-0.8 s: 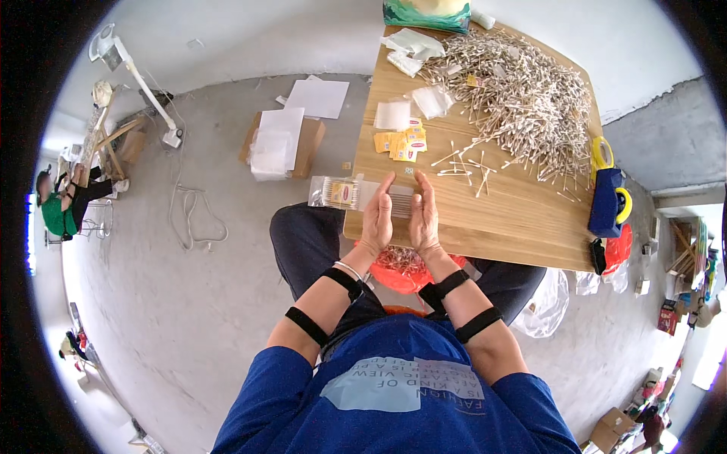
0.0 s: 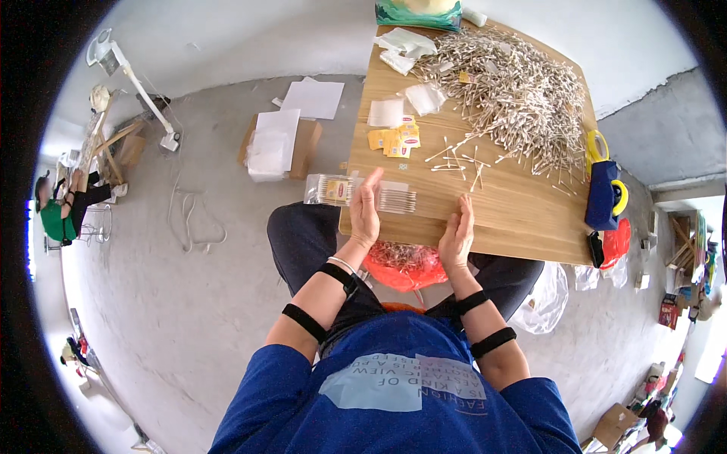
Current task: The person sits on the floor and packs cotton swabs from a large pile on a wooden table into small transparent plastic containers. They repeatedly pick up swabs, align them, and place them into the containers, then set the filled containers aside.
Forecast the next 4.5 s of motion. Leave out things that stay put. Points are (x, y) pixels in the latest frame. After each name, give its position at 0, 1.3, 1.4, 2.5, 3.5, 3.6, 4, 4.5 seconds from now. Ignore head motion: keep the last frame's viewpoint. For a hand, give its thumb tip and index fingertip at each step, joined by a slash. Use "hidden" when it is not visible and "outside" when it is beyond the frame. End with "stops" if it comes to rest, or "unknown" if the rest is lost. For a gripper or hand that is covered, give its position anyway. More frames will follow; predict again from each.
single cotton swab: hidden hidden hidden hidden (431, 176) (417, 183) stops
left hand: (364, 186)/(376, 170) (391, 200)/(386, 180) (391, 201)/(386, 180) (402, 205)/(398, 179) (404, 205)/(400, 184) (404, 206)/(400, 184) (406, 207)/(398, 180) (410, 209)/(402, 181)
right hand: (453, 214)/(460, 198) (443, 179)/(444, 170) (445, 178)/(445, 170) (424, 183)/(426, 175) (435, 186)/(438, 181) (426, 187)/(428, 183) (442, 154)/(449, 148) (431, 174)/(434, 171)

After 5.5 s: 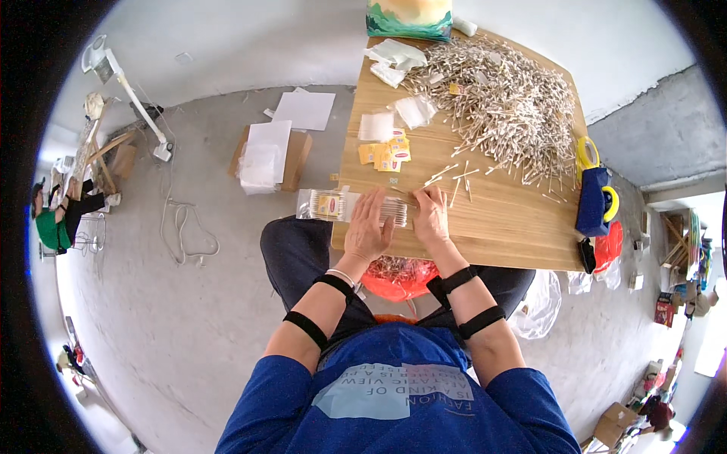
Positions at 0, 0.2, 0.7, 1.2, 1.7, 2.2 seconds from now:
left hand: (391, 218)/(380, 189) (394, 219)/(385, 191) (396, 218)/(386, 191) (370, 204)/(365, 180) stops
right hand: (421, 208)/(415, 191) (427, 210)/(422, 194) (419, 199)/(412, 193) (422, 194)/(420, 183) (412, 195)/(404, 178) (399, 193)/(393, 178)

